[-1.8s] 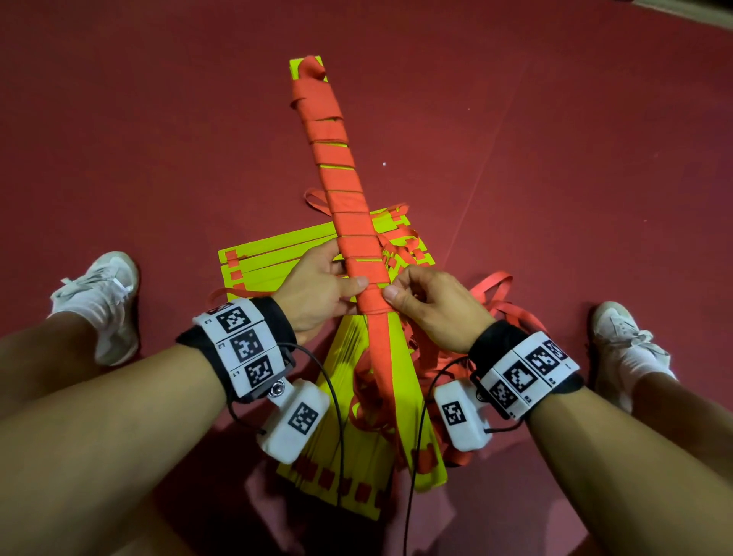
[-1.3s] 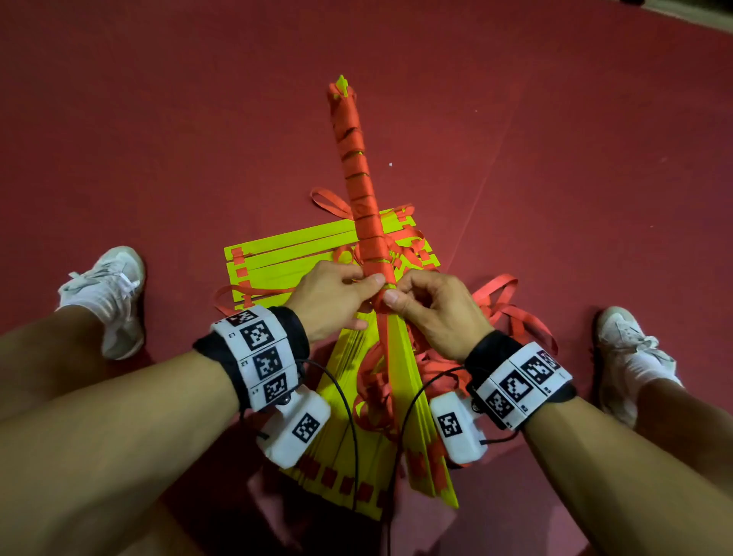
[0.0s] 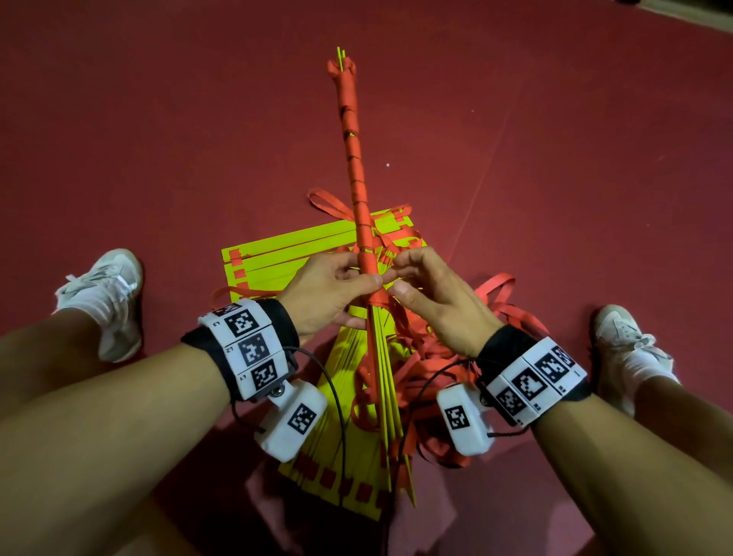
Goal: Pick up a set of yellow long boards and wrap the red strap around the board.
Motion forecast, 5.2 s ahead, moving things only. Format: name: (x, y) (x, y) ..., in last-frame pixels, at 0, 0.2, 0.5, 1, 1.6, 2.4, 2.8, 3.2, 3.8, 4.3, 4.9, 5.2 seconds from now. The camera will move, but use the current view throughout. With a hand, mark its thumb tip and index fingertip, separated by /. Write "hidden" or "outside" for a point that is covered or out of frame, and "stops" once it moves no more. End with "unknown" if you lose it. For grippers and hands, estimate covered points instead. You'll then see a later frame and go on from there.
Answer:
yellow board bundle wrapped in red strap: (368, 254) (371, 254) (373, 258) (366, 256) (355, 253) (355, 253) (352, 253) (345, 249) (344, 247) (343, 242) (345, 233) (348, 247)
left hand: (384, 277)/(386, 271) (386, 281)/(389, 277) (382, 287)/(391, 284) (365, 288)/(385, 272) (412, 300)/(387, 252) (381, 304)/(374, 259) (403, 289)/(366, 268) (386, 297)/(363, 259) (383, 315)/(376, 274) (379, 314)/(374, 268) (376, 315)/(372, 289) (390, 294)/(361, 274)
right hand: (391, 287)/(396, 268) (382, 296)/(390, 280) (381, 300)/(398, 308) (392, 302)/(399, 316) (373, 317)/(382, 314) (394, 300)/(394, 307) (386, 300)/(392, 311) (386, 301)/(377, 306) (383, 314)/(393, 310) (392, 319)/(400, 291) (389, 308)/(392, 308) (391, 304)/(393, 303)

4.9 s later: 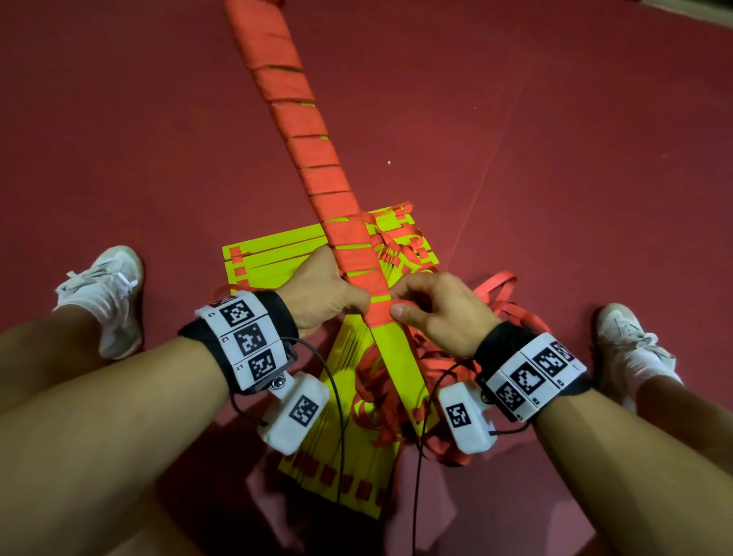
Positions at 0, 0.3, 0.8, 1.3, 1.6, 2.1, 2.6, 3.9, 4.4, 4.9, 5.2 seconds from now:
yellow board bundle wrapped in red strap: (346, 232) (348, 245) (338, 242) (350, 242) (356, 246) (355, 242) (342, 243) (372, 244) (378, 252) stops
left hand: (376, 314)/(373, 288) (391, 293)/(362, 273) (394, 316)/(362, 265) (382, 334)/(378, 311) (382, 316)/(386, 284) (402, 295)/(374, 265) (374, 301)/(371, 274) (381, 317)/(392, 286) (384, 317)/(397, 282) (398, 323)/(396, 275) (397, 313)/(391, 274)
right hand: (389, 307)/(392, 307) (391, 303)/(394, 302) (381, 327)/(382, 316) (385, 332)/(397, 311) (383, 312)/(408, 317) (384, 309)/(405, 312) (377, 324)/(384, 313) (409, 310)/(406, 308) (404, 309)/(404, 308) (399, 306)/(400, 312) (403, 301)/(401, 306)

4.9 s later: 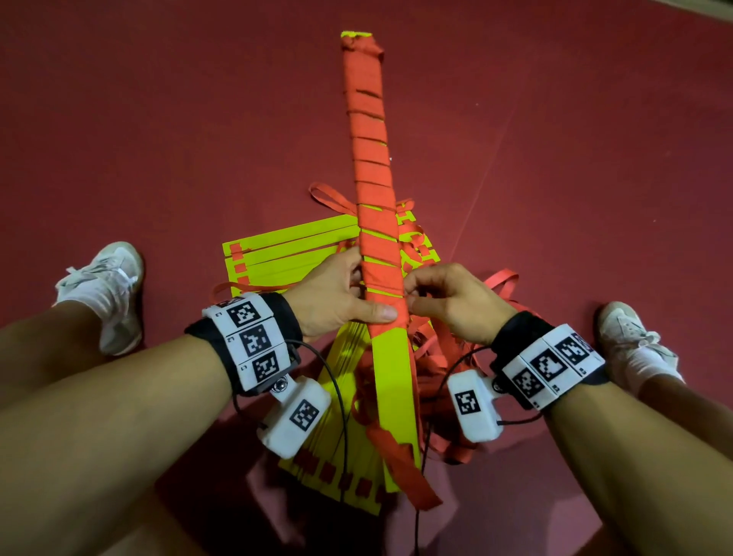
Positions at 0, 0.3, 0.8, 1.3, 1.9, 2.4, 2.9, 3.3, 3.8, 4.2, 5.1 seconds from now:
yellow board bundle wrapped in red strap: (380, 250) (377, 247) (356, 243) (353, 231) (358, 234) (331, 234) (352, 228) (359, 229) (346, 236) (353, 250) (363, 269)
left hand: (399, 320)/(397, 272) (397, 310)/(392, 270) (391, 316)/(388, 278) (382, 314)/(381, 289) (386, 312)/(378, 256) (378, 253)/(352, 250) (370, 265)/(374, 252) (369, 265)/(365, 233) (383, 272)/(361, 249) (377, 293)/(355, 244) (393, 311)/(372, 279)
right hand: (400, 303)/(401, 308) (403, 298)/(402, 303) (394, 305)/(393, 301) (403, 320)/(400, 306) (397, 300)/(417, 306) (385, 308)/(411, 312) (384, 320)/(401, 318) (382, 325)/(399, 304) (365, 343)/(387, 323) (374, 354)/(371, 334) (351, 380)/(387, 364)

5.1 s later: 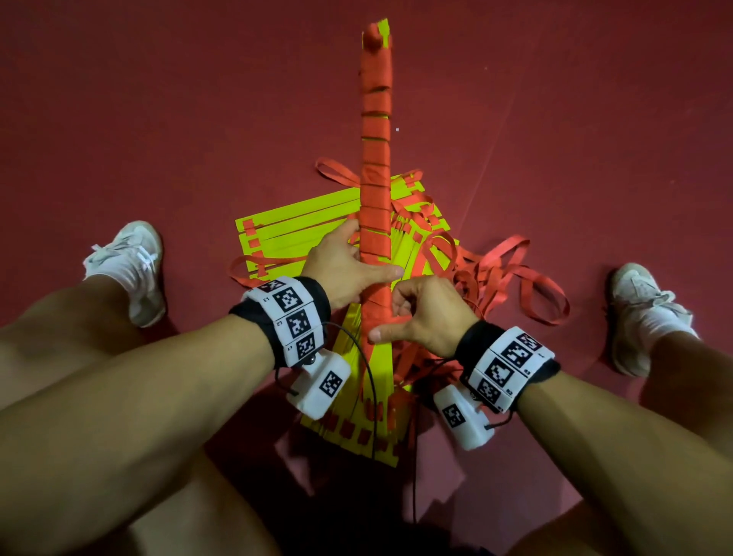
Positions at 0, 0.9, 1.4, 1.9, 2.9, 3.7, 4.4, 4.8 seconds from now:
yellow board bundle wrapped in red strap: (376, 229) (357, 224) (360, 222) (348, 223) (348, 218) (345, 216) (368, 198) (355, 186)
left hand: (406, 269)/(384, 240) (375, 250)/(371, 236) (377, 252)/(379, 233) (396, 256)/(363, 243) (406, 238)/(351, 222) (361, 248)/(357, 214) (415, 294)/(371, 207) (387, 284)/(354, 203)
right hand: (368, 336)/(402, 320) (388, 315)/(400, 328) (381, 323)/(410, 329) (384, 324)/(396, 329) (381, 313)/(414, 306) (391, 311)/(404, 310) (398, 291)/(414, 276) (405, 324)/(413, 310)

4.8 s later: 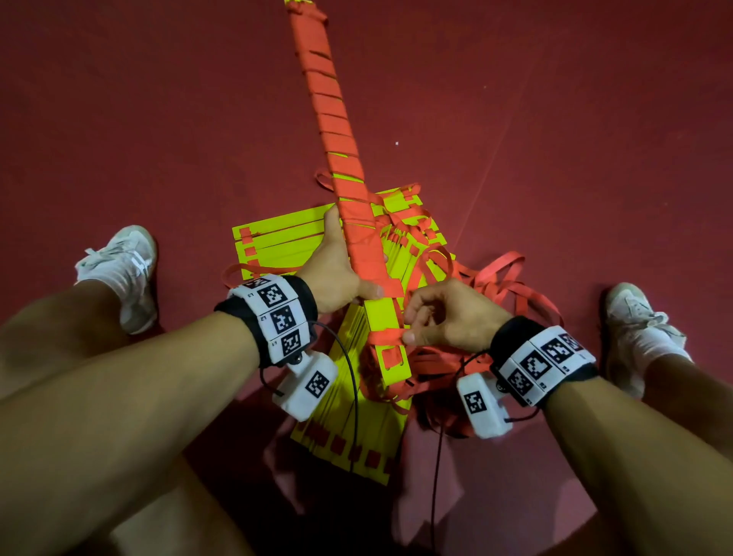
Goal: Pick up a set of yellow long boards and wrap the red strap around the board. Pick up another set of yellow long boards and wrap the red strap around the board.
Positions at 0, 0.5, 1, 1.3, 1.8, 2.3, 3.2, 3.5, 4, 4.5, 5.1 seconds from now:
yellow board bundle wrapped in red strap: (354, 199) (372, 204) (383, 208) (392, 212) (393, 198) (376, 200) (373, 200) (380, 200) (408, 213) (410, 332) (403, 391)
left hand: (382, 298)/(352, 216) (394, 309)/(369, 217) (398, 301)/(386, 215) (393, 306)/(399, 232) (410, 323)/(408, 230) (397, 312)/(400, 240) (407, 304)/(401, 254) (401, 302)/(395, 260) (389, 327)/(405, 276) (356, 379)/(385, 338) (325, 392)/(359, 382)
right hand: (399, 339)/(408, 325) (396, 300)/(413, 299) (406, 288)/(410, 288) (401, 291)/(409, 295) (397, 293)/(404, 296) (400, 289)/(403, 289) (403, 273)/(404, 286) (399, 277)/(404, 287) (417, 257)/(437, 252) (407, 345)/(400, 307) (424, 406)/(415, 372)

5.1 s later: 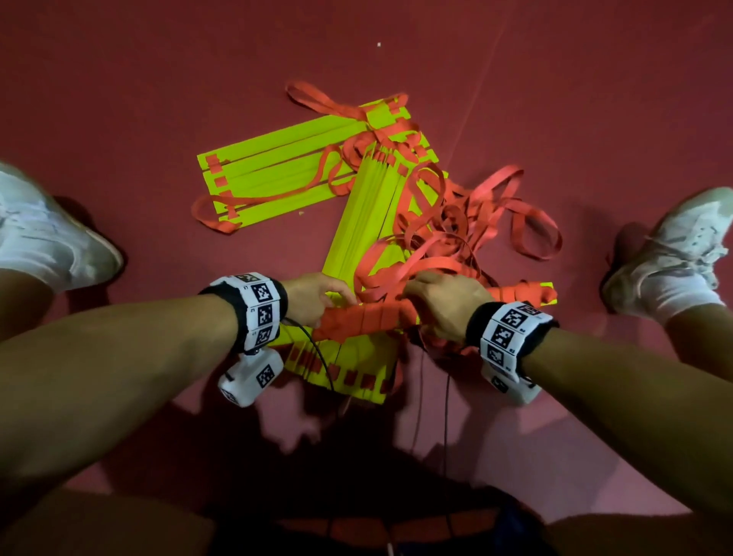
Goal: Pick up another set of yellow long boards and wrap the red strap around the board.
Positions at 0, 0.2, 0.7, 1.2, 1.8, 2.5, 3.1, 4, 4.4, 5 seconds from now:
yellow board bundle wrapped in red strap: (395, 314) (394, 347) (382, 418) (376, 431) (376, 432) (395, 432) stops
loose stack of long yellow boards: (361, 264) (361, 264) (361, 264) (361, 264) (361, 264) (361, 264) (361, 264) (369, 248) (357, 229) (390, 168)
tangled loose red strap: (456, 229) (456, 229) (456, 229) (456, 229) (456, 229) (439, 248) (452, 214) stops
left hand: (314, 320)/(350, 309) (308, 350)/(342, 336) (303, 415)/(328, 398) (308, 412)/(332, 413) (329, 418)/(333, 413) (360, 300)/(359, 289) (354, 242)/(341, 224) (356, 235)/(343, 224) (348, 210)/(323, 176) (379, 159)/(360, 102)
right hand: (418, 327)/(408, 295) (409, 361)/(401, 324) (404, 438)/(395, 404) (398, 449)/(368, 389) (403, 445)/(372, 388) (368, 308)/(378, 298) (374, 225)/(383, 218) (393, 250)/(411, 232) (385, 214)/(402, 201) (451, 123)/(478, 138)

